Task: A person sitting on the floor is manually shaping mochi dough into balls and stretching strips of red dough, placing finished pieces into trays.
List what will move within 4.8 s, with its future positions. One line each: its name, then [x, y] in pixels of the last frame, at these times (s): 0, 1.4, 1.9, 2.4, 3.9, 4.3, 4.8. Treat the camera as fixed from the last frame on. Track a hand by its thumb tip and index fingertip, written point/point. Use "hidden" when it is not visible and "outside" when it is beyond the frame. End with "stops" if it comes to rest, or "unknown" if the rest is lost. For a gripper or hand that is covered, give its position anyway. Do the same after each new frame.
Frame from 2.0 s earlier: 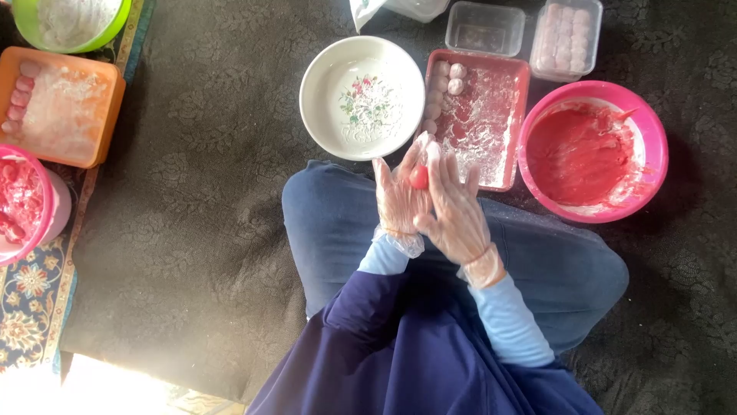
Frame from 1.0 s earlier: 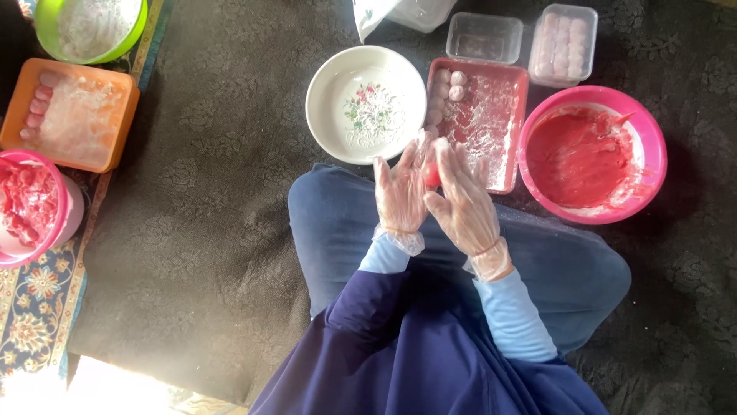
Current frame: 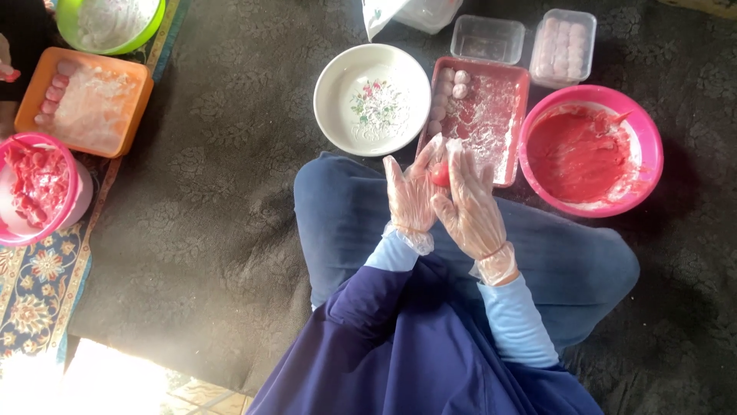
round mochi dough ball: [440, 174] [460, 165] [433, 142] hidden [389, 122] [390, 127] [390, 132]
left hand: [385, 161]/[435, 141] [428, 150]/[452, 118] [319, 113]/[355, 96] [318, 117]/[353, 110] [333, 105]/[354, 111] [392, 122]/[393, 113] [394, 141]/[379, 121]
right hand: [433, 199]/[451, 154] [446, 180]/[458, 149] [438, 131]/[434, 126] [404, 106]/[408, 100] [403, 120]/[397, 117] [413, 106]/[409, 99] [426, 106]/[421, 102]

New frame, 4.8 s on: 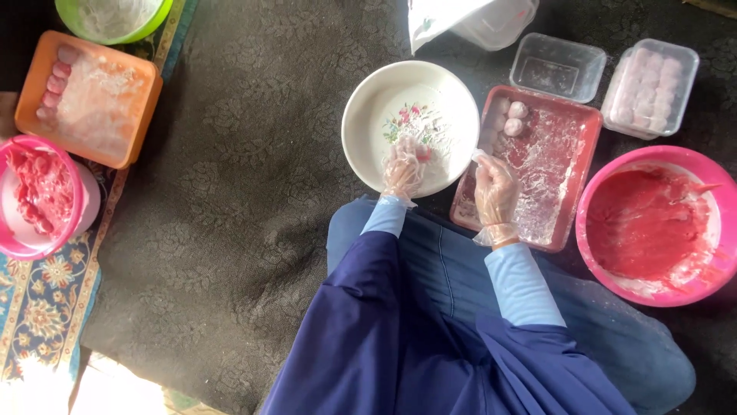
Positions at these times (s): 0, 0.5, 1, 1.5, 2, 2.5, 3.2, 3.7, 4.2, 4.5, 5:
round mochi dough ball: [423, 153] [423, 151] [423, 149] hidden hidden hidden hidden [433, 180] [434, 168] hidden hidden
left hand: [426, 164]/[410, 139] [440, 165]/[425, 162] [419, 145]/[407, 149] [427, 149]/[407, 127] [443, 189]/[433, 163] [402, 153]/[399, 153] stops
right hand: [477, 163]/[472, 158] [478, 168]/[471, 162] [475, 168]/[469, 165] [472, 169]/[467, 163] [469, 172]/[465, 166] [434, 160]/[424, 156] [416, 151]/[422, 140] [440, 172]/[438, 166] [449, 146]/[444, 135] [425, 164]/[415, 156] [429, 184]/[435, 167]

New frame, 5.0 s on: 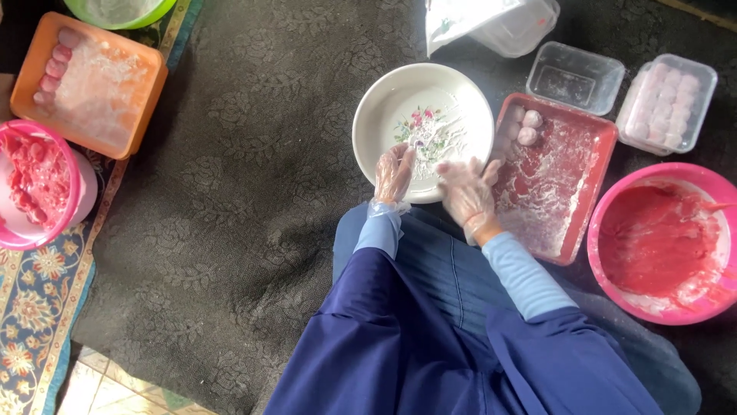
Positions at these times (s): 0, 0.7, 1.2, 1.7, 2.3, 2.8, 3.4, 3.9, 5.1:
round mochi dough ball: hidden hidden hidden hidden [452, 160] hidden hidden [448, 170] [524, 154]
right hand: [439, 183]/[446, 166] [421, 152]/[427, 155] [431, 154]/[447, 157] [450, 149]/[456, 143] [452, 154]/[456, 151] [445, 173]/[451, 144] [445, 162]/[450, 148] [449, 160]/[453, 162] [519, 153]/[529, 145]

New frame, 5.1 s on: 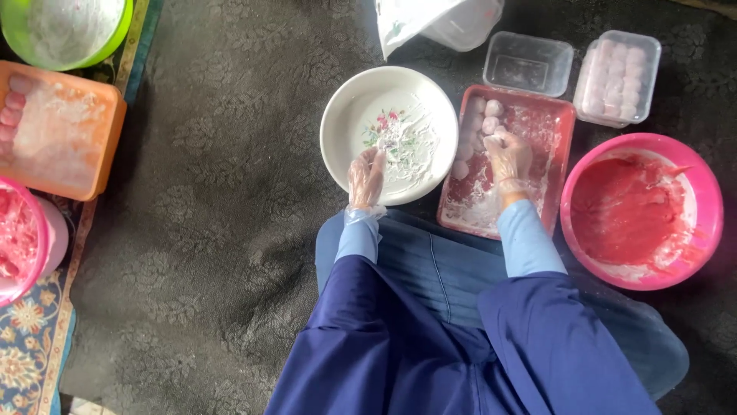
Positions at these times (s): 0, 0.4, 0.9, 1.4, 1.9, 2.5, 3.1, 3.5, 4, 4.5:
stretchy piece of red dough: hidden hidden hidden hidden hidden hidden hidden hidden [637, 232] [676, 232]
left hand: [381, 150]/[376, 151] [384, 150]/[378, 150] [382, 150]/[376, 149] [381, 151]/[376, 150] [402, 151]/[391, 143] [613, 216]/[606, 203] [601, 251]/[599, 223] [588, 243]/[594, 220] [593, 245]/[601, 223] [591, 251]/[590, 233]
right hand: [486, 141]/[494, 133] [479, 143]/[489, 134] [484, 139]/[488, 138] [487, 139]/[498, 135] [689, 249]/[686, 239] [647, 232]/[655, 224] [587, 221]/[584, 222] [612, 220]/[610, 213] [645, 224]/[652, 210] [694, 228]/[703, 223]

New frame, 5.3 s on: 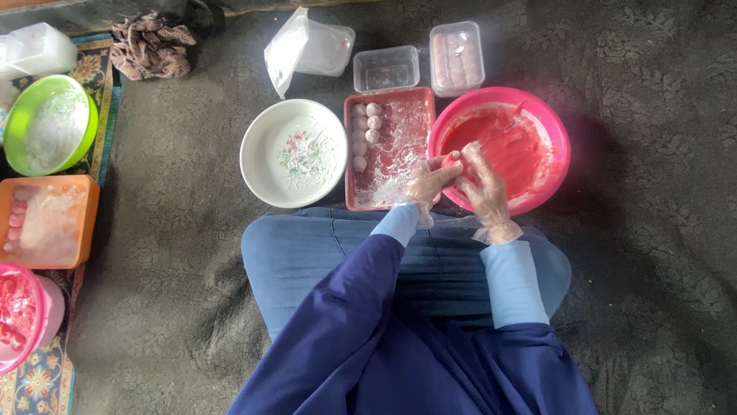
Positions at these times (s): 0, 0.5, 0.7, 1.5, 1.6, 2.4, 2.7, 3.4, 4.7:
stretchy piece of red dough: [451, 164] [453, 176] [453, 174] [447, 172] [448, 172] [438, 172] [439, 175] [409, 180] [351, 205]
left hand: [465, 166]/[457, 156] [456, 182]/[453, 182] [453, 177]/[454, 178] [454, 177]/[450, 176] [451, 178]/[449, 176] [447, 173]/[441, 168] [449, 178]/[443, 173] [422, 179]/[418, 175] [353, 200]/[356, 195]
right hand: [455, 180]/[468, 147] [448, 183]/[448, 178] [452, 178]/[450, 173] [448, 181]/[448, 174] [448, 181]/[449, 175] [443, 181]/[440, 168] [436, 186]/[442, 176] [478, 166]/[481, 157] [344, 210]/[343, 197]

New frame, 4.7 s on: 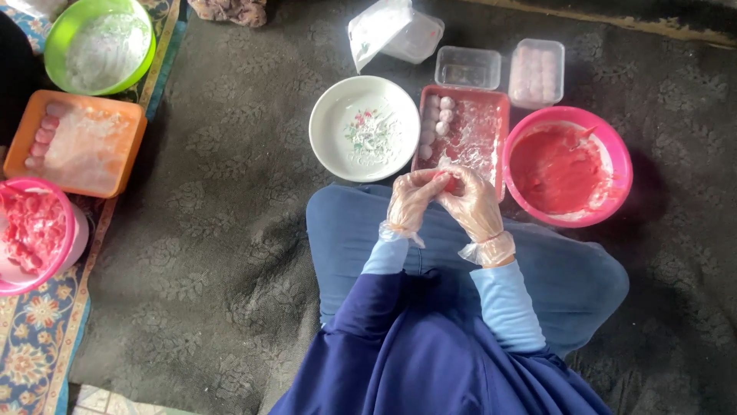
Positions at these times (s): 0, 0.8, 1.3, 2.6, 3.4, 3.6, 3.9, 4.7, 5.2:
stretchy piece of red dough: [446, 181] [481, 183] [486, 181] [475, 181] [482, 182] [482, 178] [483, 162] [466, 172] [481, 178]
left hand: [454, 176]/[450, 173] [465, 173]/[459, 175] [457, 170]/[455, 170] [475, 180]/[472, 172] [457, 176]/[455, 173] [455, 174]/[452, 169] [473, 169]/[470, 156] [470, 173]/[467, 166] [466, 172]/[461, 167]
right hand: [435, 185]/[439, 172] [498, 183]/[502, 174] [516, 181]/[522, 170] [478, 187]/[483, 177] [512, 182]/[520, 173] [512, 178]/[521, 169] [490, 174]/[497, 152] [466, 181]/[469, 167] [504, 183]/[506, 175]

